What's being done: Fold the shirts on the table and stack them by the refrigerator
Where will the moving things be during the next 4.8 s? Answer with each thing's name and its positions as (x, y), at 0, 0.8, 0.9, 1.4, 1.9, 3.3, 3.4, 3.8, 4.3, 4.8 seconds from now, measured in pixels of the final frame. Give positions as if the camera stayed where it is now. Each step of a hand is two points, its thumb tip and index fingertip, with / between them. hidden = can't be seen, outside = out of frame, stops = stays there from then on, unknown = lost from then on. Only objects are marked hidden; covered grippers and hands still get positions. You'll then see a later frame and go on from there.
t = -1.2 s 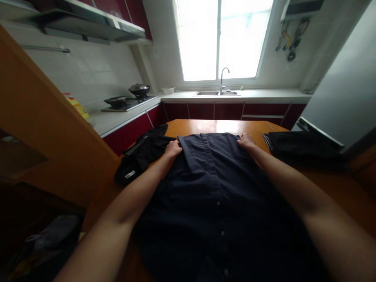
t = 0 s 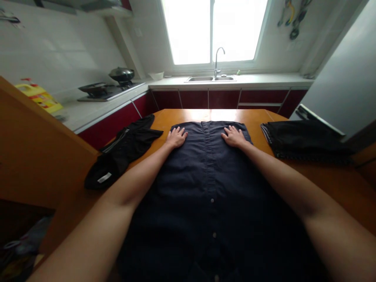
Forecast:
left hand: (188, 132)/(184, 128) (206, 129)/(203, 125) (205, 128)/(204, 124) (204, 129)/(203, 126) (201, 127)/(202, 128) (212, 131)/(213, 125) (212, 131)/(213, 124) (180, 129)/(178, 125) (193, 145)/(194, 138) (145, 173)/(154, 161)
right hand: (221, 134)/(224, 129) (223, 126)/(227, 123) (217, 129)/(219, 124) (229, 124)/(233, 120) (231, 137)/(234, 131) (213, 129)/(212, 124) (213, 129)/(213, 124) (212, 129)/(213, 124) (211, 127)/(209, 122) (189, 205)/(184, 185)

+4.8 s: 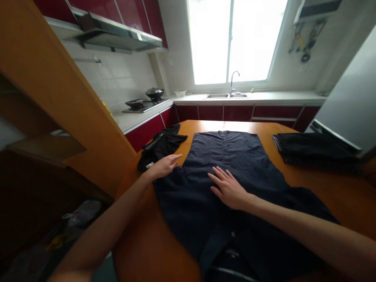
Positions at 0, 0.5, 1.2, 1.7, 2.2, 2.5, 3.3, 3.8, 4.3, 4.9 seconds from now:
navy button-up shirt: (226, 174) (229, 179) (229, 177) (227, 179) (227, 178) (230, 183) (230, 179) (231, 180) stops
left hand: (179, 163)/(184, 156) (184, 174)/(185, 165) (196, 263)/(206, 261) (219, 219)/(223, 219) (220, 217)/(231, 203) (225, 218)/(232, 197) (228, 188)/(226, 172) (227, 187)/(224, 171) unknown
right hand: (212, 187)/(207, 173) (221, 202)/(218, 185) (286, 188)/(286, 188) (317, 206)/(317, 204) (318, 185)/(319, 181) (246, 189)/(246, 172) (245, 184)/(247, 172) (239, 191)/(242, 177) (238, 209)/(252, 190) (245, 202)/(252, 186)

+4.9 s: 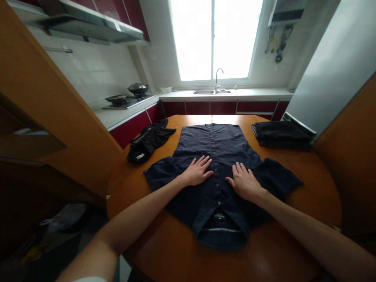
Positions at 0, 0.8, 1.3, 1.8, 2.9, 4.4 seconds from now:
left hand: (214, 171)/(213, 159) (200, 145)/(201, 139) (207, 138)/(209, 132) (206, 126)/(205, 124) (193, 136)/(191, 132) (159, 155)/(156, 160)
right hand: (228, 178)/(234, 166) (228, 177)/(228, 166) (228, 178)/(226, 166) (227, 179)/(225, 167) (227, 177)/(226, 166) (188, 155)/(185, 154)

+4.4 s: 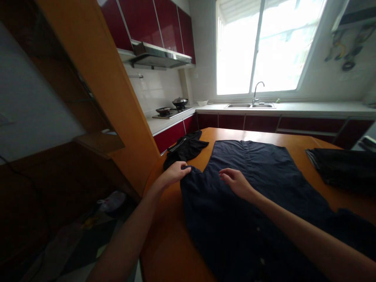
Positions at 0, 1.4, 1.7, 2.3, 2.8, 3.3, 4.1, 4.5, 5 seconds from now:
left hand: (193, 169)/(189, 173) (204, 176)/(207, 174) (214, 180)/(220, 174) (215, 179)/(220, 170) (220, 182)/(219, 172) (210, 171)/(208, 164) (219, 209)/(220, 190) (205, 247)/(217, 219) (219, 180)/(220, 171)
right hand: (222, 175)/(219, 173) (214, 191)/(207, 185) (204, 228)/(195, 205) (212, 205)/(202, 213) (229, 183)/(222, 170) (223, 189)/(219, 178) stops

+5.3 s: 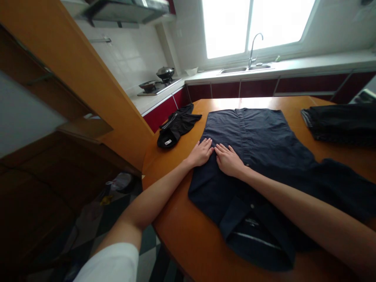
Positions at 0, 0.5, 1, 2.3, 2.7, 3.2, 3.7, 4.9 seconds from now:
left hand: (213, 149)/(213, 141) (214, 156)/(215, 146) (221, 158)/(215, 144) (238, 159)/(241, 144) (277, 166)/(273, 156) (280, 173)/(274, 178) (283, 177)/(291, 172) (284, 178)/(292, 174)
right hand: (218, 157)/(214, 148) (217, 154)/(213, 146) (276, 139)/(273, 132) (322, 156)/(314, 136) (314, 149)/(304, 145) (316, 145)/(311, 150) (307, 156)/(309, 157) (291, 152)/(295, 143)

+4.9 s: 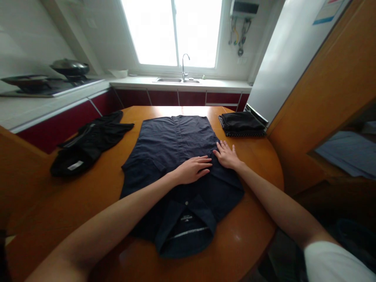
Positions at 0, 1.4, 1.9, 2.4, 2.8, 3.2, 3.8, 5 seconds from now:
left hand: (209, 172)/(215, 167) (207, 167)/(210, 169) (207, 167)/(211, 168) (207, 167)/(212, 165) (205, 164)/(210, 158) (182, 125)/(189, 127) (164, 176)/(168, 164) (171, 255)/(187, 206)
right hand: (214, 150)/(217, 143) (230, 152)/(229, 153) (231, 152)/(229, 153) (230, 145)/(227, 142) (212, 153)/(215, 145) (219, 144)/(219, 137) (201, 165)/(202, 153) (203, 185)/(193, 171)

